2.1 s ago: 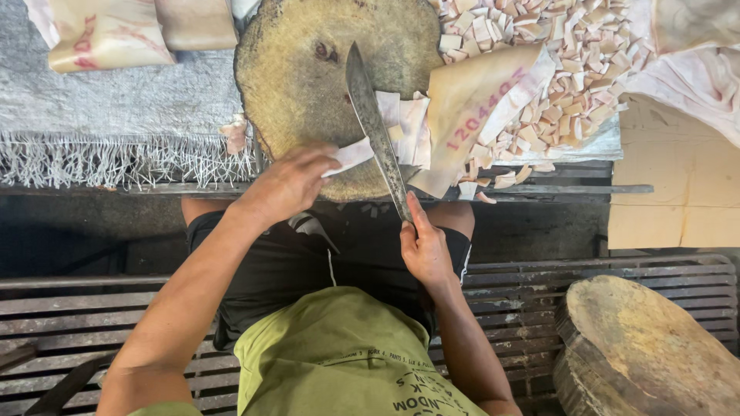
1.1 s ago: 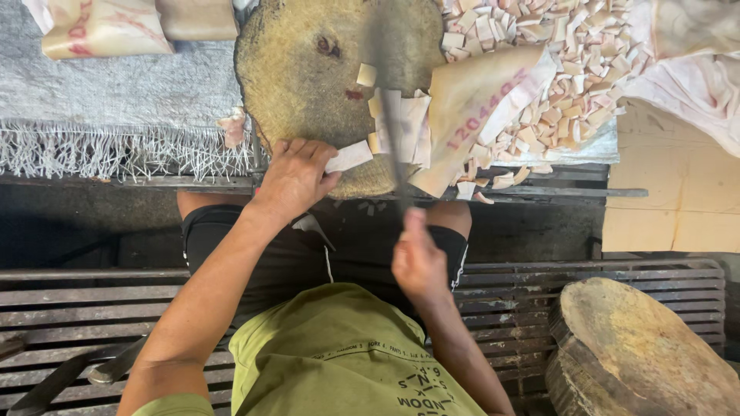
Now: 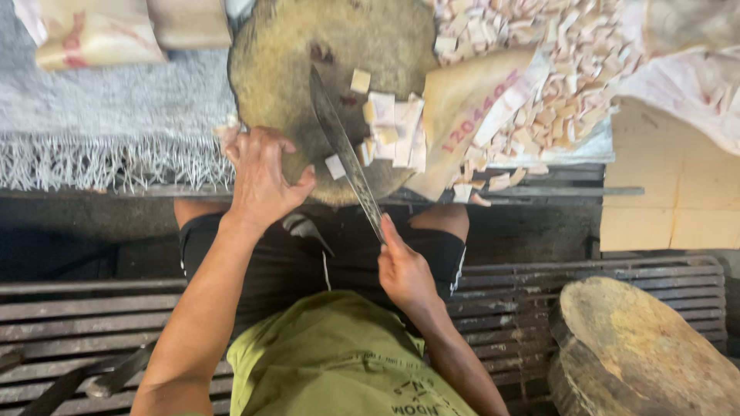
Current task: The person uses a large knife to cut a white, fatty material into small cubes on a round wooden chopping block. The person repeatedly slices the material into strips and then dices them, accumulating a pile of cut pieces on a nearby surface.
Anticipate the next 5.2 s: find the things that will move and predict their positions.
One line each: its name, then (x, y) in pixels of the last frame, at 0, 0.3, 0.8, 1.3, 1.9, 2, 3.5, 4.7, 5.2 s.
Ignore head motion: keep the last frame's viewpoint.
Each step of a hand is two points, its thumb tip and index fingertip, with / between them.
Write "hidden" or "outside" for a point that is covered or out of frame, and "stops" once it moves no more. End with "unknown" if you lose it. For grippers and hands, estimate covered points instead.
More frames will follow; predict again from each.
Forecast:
large machete knife: (353, 171) (444, 153) (447, 163) (354, 192) (398, 150) (441, 133) (391, 151) (463, 174) (418, 181)
pork skin strip: (383, 116) (383, 116) (379, 124) (305, 64) (342, 152) (346, 163) (337, 168) hidden hidden
pork skin strip: (406, 132) (406, 132) (406, 132) (406, 132) (406, 132) (406, 132) (406, 132) (402, 143) (373, 66)
left hand: (311, 173)/(292, 146) (357, 97)/(373, 84) (379, 105)/(383, 97) (295, 53)/(299, 44) (333, 178)/(333, 142) (334, 184)/(338, 149) (331, 189)/(325, 162) (409, 109)/(415, 106) (377, 66)/(376, 50)
right hand: (387, 253)/(393, 216) (435, 236)/(453, 200) (438, 235)/(455, 204) (398, 265)/(402, 232) (413, 229)/(425, 196) (435, 237)/(456, 211) (414, 247)/(426, 215) (448, 233)/(466, 205) (422, 252)/(435, 221)

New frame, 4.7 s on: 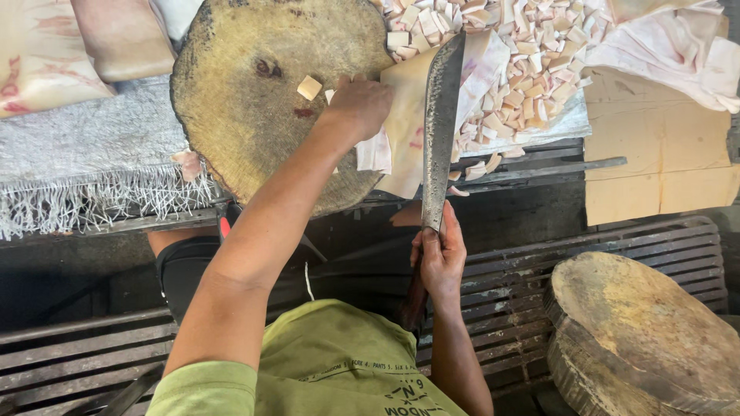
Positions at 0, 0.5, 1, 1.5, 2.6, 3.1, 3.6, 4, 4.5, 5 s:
large machete knife: (437, 168) (392, 180) (361, 167) (380, 146) (331, 173) (330, 175) (444, 156) (442, 163) (350, 194) (371, 161)
pork skin strip: (369, 144) (314, 76) (308, 171) (305, 175) (297, 179) (293, 177) hidden hidden hidden hidden
pork skin strip: (384, 153) (384, 153) (384, 153) (384, 153) (384, 153) (384, 153) (379, 126) (377, 119) (276, 17) (315, 177)
left hand: (374, 108)/(381, 103) (327, 72)/(325, 55) (301, 169)/(299, 153) (267, 195)/(283, 175) (278, 191)/(292, 170) (282, 193)/(291, 174) (381, 172)/(385, 159) (374, 147)/(385, 136) (286, 29)/(288, 15) (294, 203)/(297, 189)
right hand: (429, 228)/(445, 198) (405, 251)/(414, 218) (390, 239)/(392, 206) (396, 240)/(408, 213) (375, 253)/(375, 218) (375, 257)/(372, 218) (433, 228)/(452, 193) (434, 230)/(452, 197) (396, 269)/(397, 235) (400, 231)/(404, 197)

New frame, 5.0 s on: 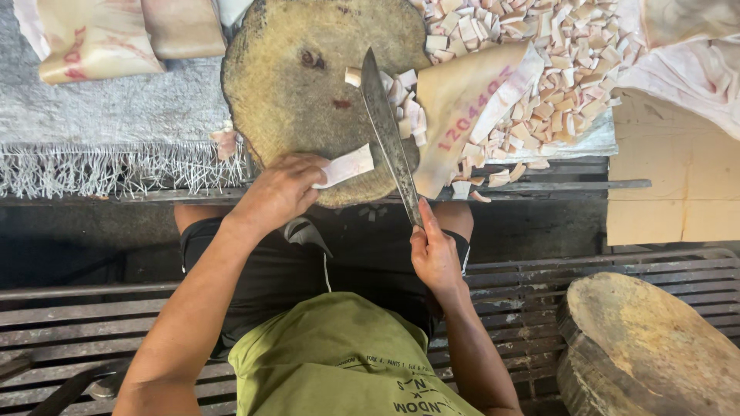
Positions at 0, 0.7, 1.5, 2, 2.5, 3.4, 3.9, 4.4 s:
large machete knife: (397, 159) (412, 145) (362, 168) (359, 171) (495, 171) (510, 194) (400, 180) (507, 100)
pork skin sheet with red number stamp: (469, 109) (469, 109) (469, 109) (469, 109) (473, 104) (494, 66) hidden hidden
left hand: (319, 192)/(324, 179) (310, 194)/(314, 178) (325, 191)/(328, 177) (325, 193)/(323, 177) (424, 199)/(431, 185) (492, 10)/outside unknown
right hand: (418, 231)/(425, 198) (426, 244)/(440, 210) (398, 245)/(401, 210) (395, 248)/(402, 210) (469, 237)/(492, 209) (477, 262)/(500, 237) (429, 231)/(424, 202) (515, 133)/(521, 101)

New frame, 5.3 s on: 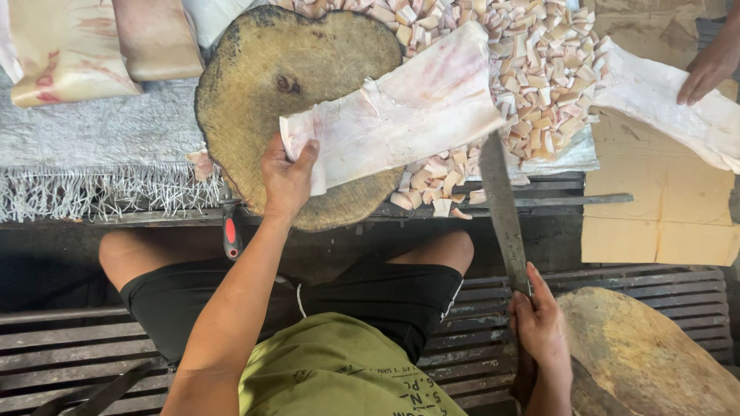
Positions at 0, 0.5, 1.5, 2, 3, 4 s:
large machete knife: (505, 225) (424, 183) (372, 162) (369, 163) (363, 165) (351, 161)
pork skin sheet with red number stamp: (395, 116) (388, 118) (375, 132) (368, 137) (418, 119) (418, 119)
square pork skin slab: hidden hidden hidden hidden (281, 184) (313, 171)
left hand: (315, 143)/(309, 134) (314, 132)/(309, 121) (308, 182)/(293, 153) (308, 182)/(293, 153) (289, 186)/(282, 165) (313, 189)/(290, 168)
right hand: (518, 295)/(530, 263) (423, 248)/(439, 213) (396, 244)/(405, 212) (434, 246)/(456, 235) (392, 246)/(396, 208) (384, 252)/(390, 217)

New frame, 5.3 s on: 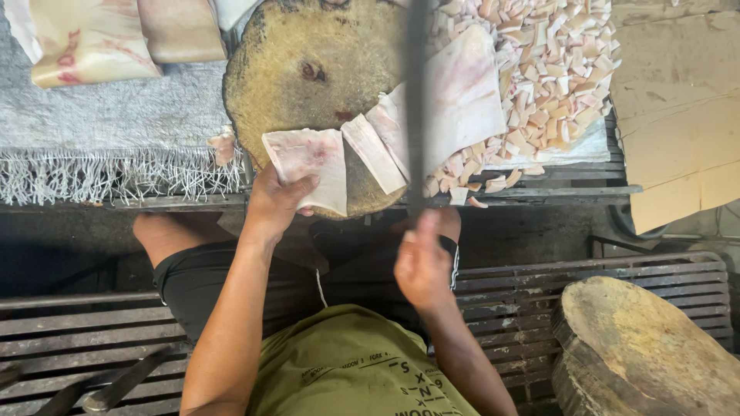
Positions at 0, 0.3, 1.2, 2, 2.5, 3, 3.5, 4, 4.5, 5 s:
large machete knife: (416, 127) (370, 158) (353, 150) (376, 145) (346, 162) (353, 164) (432, 163) (437, 171) (436, 167) (395, 151)
square pork skin slab: (310, 168) (310, 166) (325, 160) (322, 162) (325, 164) (324, 170) hidden hidden hidden hidden
pork skin strip: hidden hidden hidden hidden hidden hidden (337, 172) (338, 175) (304, 109) (297, 98)
pork skin strip: hidden hidden hidden hidden hidden hidden (397, 161) (398, 166) (335, 101) (323, 52)
pork skin strip: hidden hidden hidden hidden hidden hidden (364, 170) (372, 160) (285, 98) (308, 99)
left hand: (314, 177)/(306, 160) (317, 179)/(315, 154) (297, 145)/(292, 130) (305, 144)/(303, 130) (300, 144)/(296, 130) (294, 148)/(296, 134) (344, 161)/(369, 140) (342, 181)/(372, 139) (302, 109)/(302, 83) (261, 63)/(262, 40)
right hand: (407, 240)/(431, 208) (400, 245)/(408, 207) (389, 233)/(395, 194) (398, 231)/(408, 193) (383, 246)/(384, 206) (387, 250)/(390, 207) (431, 240)/(448, 204) (434, 240)/(450, 207) (432, 236)/(448, 202) (422, 225)/(426, 191)

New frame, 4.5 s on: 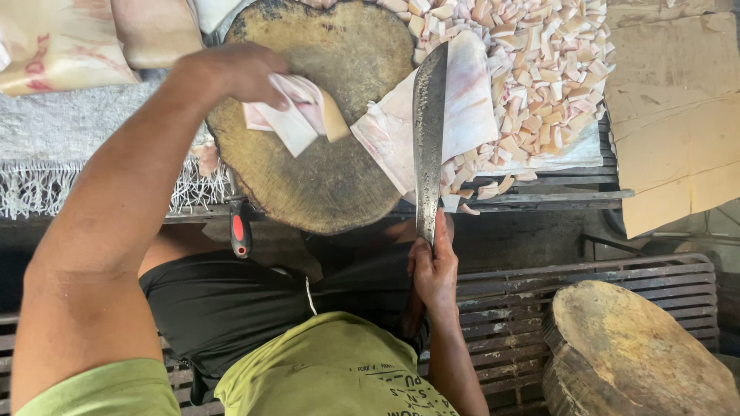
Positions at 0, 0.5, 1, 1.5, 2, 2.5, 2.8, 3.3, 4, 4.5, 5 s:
large machete knife: (428, 173) (386, 158) (405, 148) (398, 166) (367, 180) (363, 183) (473, 160) (473, 158) (346, 188) (353, 205) (390, 167)
pork skin strip: hidden (242, 64) (349, 60) (332, 185) (330, 189) (332, 191) (339, 186) (339, 187) (329, 191) hidden hidden
pork skin strip: (289, 121) (280, 112) (280, 112) (280, 112) (280, 112) (280, 112) (280, 112) (280, 112) (280, 112) (291, 115) (306, 134)
pork skin strip: (324, 107) (309, 61) stops
pork skin strip: (266, 116) (294, 134) stops
left hand: (289, 115)/(289, 87) (245, 68)/(247, 43) (308, 64)/(317, 49) (308, 211)/(304, 182) (308, 210)/(307, 181) (316, 204)/(317, 178) (322, 201)/(324, 175) (328, 199)/(328, 172) (294, 186)/(288, 150) (276, 128)/(280, 93) (295, 141)/(289, 127)
right hand: (423, 244)/(439, 209) (413, 234)/(417, 199) (413, 222)/(424, 189) (411, 254)/(426, 220) (402, 267)/(405, 231) (397, 268)/(400, 233) (434, 271)/(459, 253) (432, 274)/(457, 255) (389, 276)/(392, 242) (405, 283)/(406, 251) (417, 247)/(422, 208)

